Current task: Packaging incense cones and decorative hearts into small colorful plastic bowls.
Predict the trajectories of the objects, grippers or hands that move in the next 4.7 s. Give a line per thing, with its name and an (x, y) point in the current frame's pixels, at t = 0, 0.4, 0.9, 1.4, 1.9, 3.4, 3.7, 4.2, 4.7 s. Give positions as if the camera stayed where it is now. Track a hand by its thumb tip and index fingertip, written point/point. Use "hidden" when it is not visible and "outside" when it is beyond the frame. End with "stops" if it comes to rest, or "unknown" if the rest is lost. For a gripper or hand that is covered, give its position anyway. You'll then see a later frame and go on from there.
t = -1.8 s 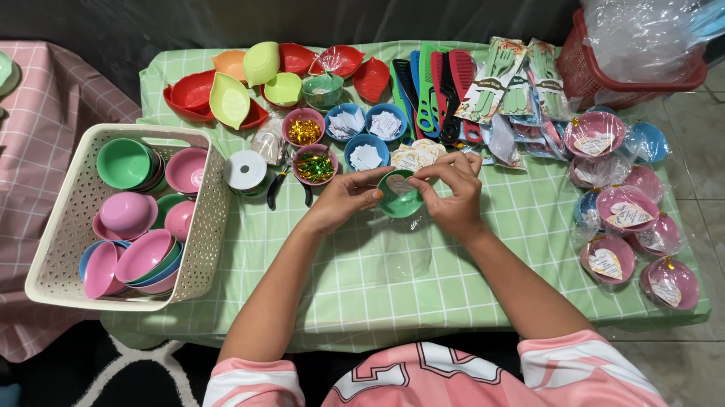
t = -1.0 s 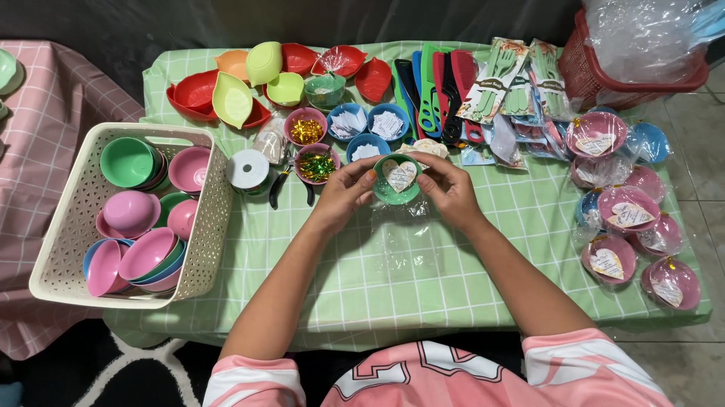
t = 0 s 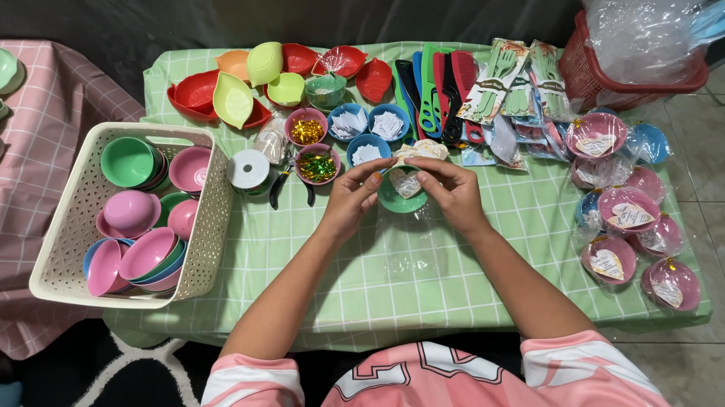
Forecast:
small green bowl with heart tag: (402, 189) (410, 201) (399, 207) (410, 214) (407, 231) (396, 212) (394, 206) (382, 191) (385, 202)
clear plastic bag: (411, 236) (426, 243) (392, 244) (416, 245) (410, 238) (399, 211) (396, 205) (379, 180) (385, 197)
left hand: (381, 171)/(387, 159) (392, 188)/(387, 191) (385, 175)/(381, 180) (392, 181)/(386, 182) (394, 182)/(386, 183) (426, 218)/(390, 162) (408, 208)/(388, 160) (404, 187)/(362, 147) (388, 177)/(377, 155)
right hand: (415, 174)/(410, 162) (424, 180)/(429, 179) (413, 188)/(422, 190) (422, 175)/(425, 180) (419, 177)/(423, 180) (409, 181)/(418, 187) (414, 183)/(426, 179) (397, 209)/(404, 151) (391, 203)/(393, 168)

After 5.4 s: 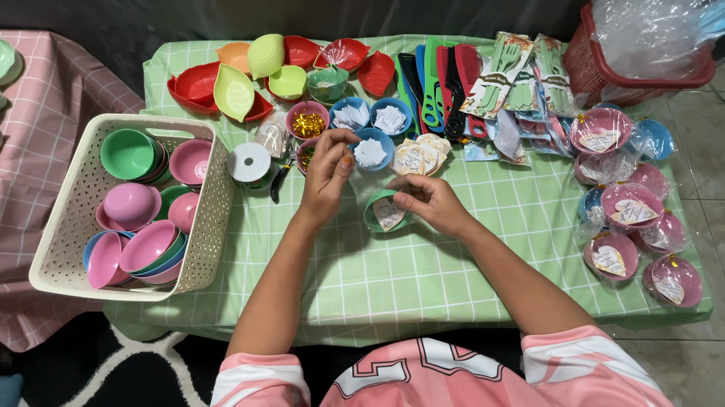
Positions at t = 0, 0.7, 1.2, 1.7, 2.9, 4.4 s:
small green bowl with heart tag: (386, 211) (397, 189) (394, 189) (399, 201) (401, 217) (392, 233)
clear plastic bag: (382, 199) (396, 187) (394, 186) (399, 195) (401, 211) (392, 229)
left hand: (349, 154)/(351, 171) (394, 171)/(386, 169) (403, 178)/(389, 176) (407, 182)/(392, 179) (401, 175)/(400, 168) (398, 175)/(396, 168)
right hand: (394, 195)/(388, 184) (410, 168)/(401, 186) (416, 169)/(403, 165) (422, 162)/(417, 163) (417, 177)/(405, 190) (386, 199)/(394, 209)

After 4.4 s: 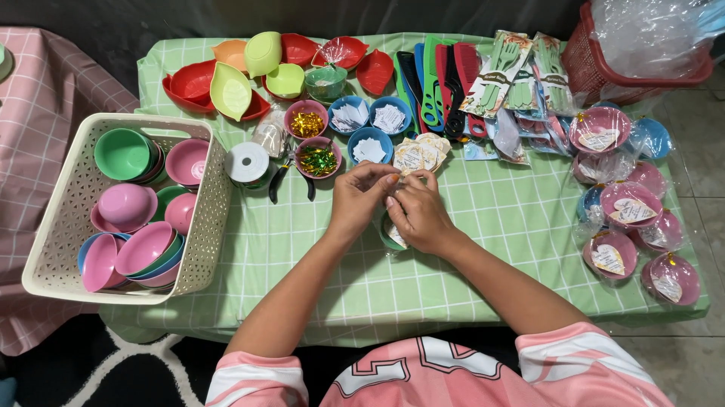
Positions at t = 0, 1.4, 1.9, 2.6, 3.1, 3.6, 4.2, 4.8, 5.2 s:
small green bowl with heart tag: (393, 233) (400, 222) (398, 224) (398, 226) (391, 222) (399, 213) (404, 212) (407, 205) (410, 210)
clear plastic bag: (393, 230) (400, 218) (398, 221) (398, 222) (391, 220) (399, 209) (404, 208) (407, 199) (410, 202)
left hand: (399, 175)/(397, 168) (400, 177)/(397, 179) (400, 180)/(395, 172) (402, 185)/(399, 175) (400, 186)/(399, 178) (383, 164)/(381, 154) (406, 192)/(418, 178) (401, 180)/(410, 173) (410, 190)/(415, 181)
right hand: (386, 198)/(395, 208) (403, 188)/(403, 197) (395, 191)/(405, 203) (393, 199)/(403, 199) (391, 204)/(395, 202) (401, 184)/(397, 197) (408, 181)/(394, 156) (414, 177)/(413, 167) (415, 178)/(421, 173)

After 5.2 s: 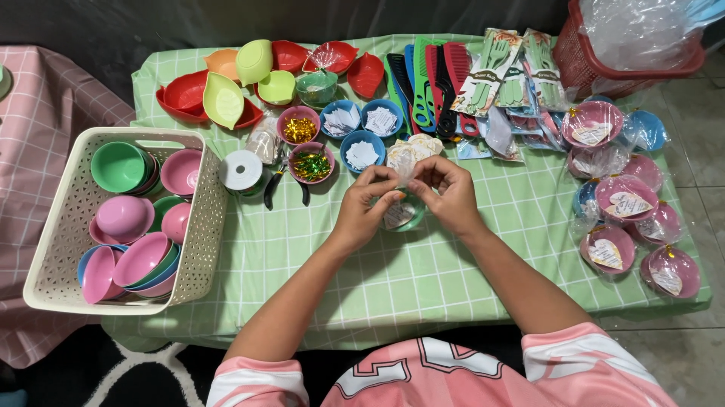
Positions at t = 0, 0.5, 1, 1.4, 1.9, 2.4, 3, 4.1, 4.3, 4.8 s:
left hand: (402, 192)/(406, 182) (400, 188)/(405, 184) (410, 195)/(418, 196) (385, 178)/(393, 173) (391, 180)/(398, 171) (389, 178)/(387, 177) (393, 181)/(397, 175) (404, 193)/(400, 191) (400, 189)/(400, 187) (401, 192)/(413, 184)
right hand: (406, 179)/(411, 174) (411, 176)/(410, 173) (427, 168)/(432, 178) (406, 180)/(412, 164) (398, 182)/(401, 182) (391, 184)/(393, 181) (395, 188)/(396, 174) (401, 199)/(402, 179) (399, 195)/(400, 181) (404, 189)/(407, 180)

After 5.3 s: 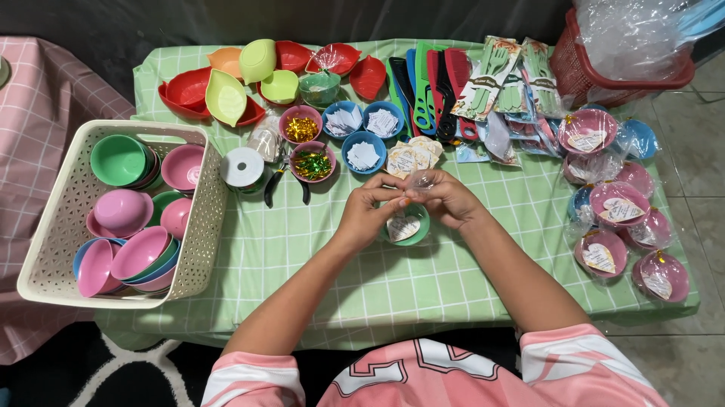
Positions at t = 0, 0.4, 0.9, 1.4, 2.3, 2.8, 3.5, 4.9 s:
small green bowl with heart tag: (407, 224) (402, 228) (261, 164) (265, 160) (338, 173) (357, 181) (373, 197) (375, 190)
clear plastic bag: (409, 215) (404, 219) (254, 153) (258, 149) (338, 162) (358, 172) (377, 188) (381, 188)
gold twist tie: hidden hidden hidden hidden (355, 141) (361, 151) (378, 177) (380, 180)
left hand: (407, 202)/(412, 192) (407, 204)/(410, 196) (239, 130)/(239, 118) (249, 125)/(245, 111) (335, 147)/(336, 131) (354, 156)/(356, 142) (373, 172)/(380, 168) (378, 178)/(381, 164)
right hand: (409, 197)/(408, 187) (413, 199)/(407, 188) (320, 163)/(319, 159) (317, 152)/(322, 151) (361, 142)/(355, 134) (371, 150)/(368, 142) (381, 180)/(382, 162) (387, 182)/(389, 174)

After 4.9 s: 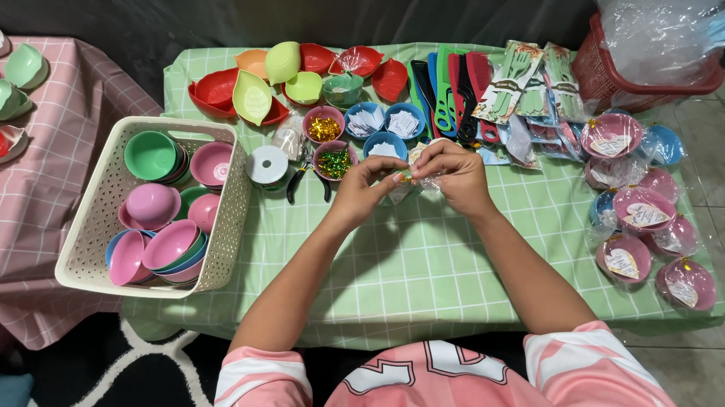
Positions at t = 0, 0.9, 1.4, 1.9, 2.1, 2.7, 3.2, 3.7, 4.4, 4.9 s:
small green bowl with heart tag: (400, 189) (411, 191) (413, 193) (415, 203) (419, 205) (409, 185) (413, 175) (405, 190) (401, 193) (407, 192)
clear plastic bag: (406, 187) (414, 187) (415, 187) (415, 196) (416, 199) (407, 183) (411, 175) (403, 186) (401, 190) (407, 187)
gold twist tie: (406, 179) (409, 173) (414, 167) (407, 174) (403, 173) (394, 169) (396, 163) (400, 166) (399, 168) (411, 171)
left hand: (403, 176)/(406, 163) (405, 178)/(409, 181) (400, 166)/(412, 169) (407, 179)/(407, 167) (405, 181)/(404, 173) (393, 164)/(392, 160) (391, 164)/(392, 160) (392, 165)/(395, 160) (397, 168)/(392, 165) (406, 176)/(405, 168)
right hand: (413, 181)/(415, 173) (407, 176)/(418, 165) (411, 166)/(421, 149) (406, 168)/(411, 151) (404, 169)/(412, 141) (396, 175)/(400, 177) (405, 166)/(407, 171) (413, 162)/(408, 171) (402, 172)/(407, 176) (410, 163)/(412, 164)

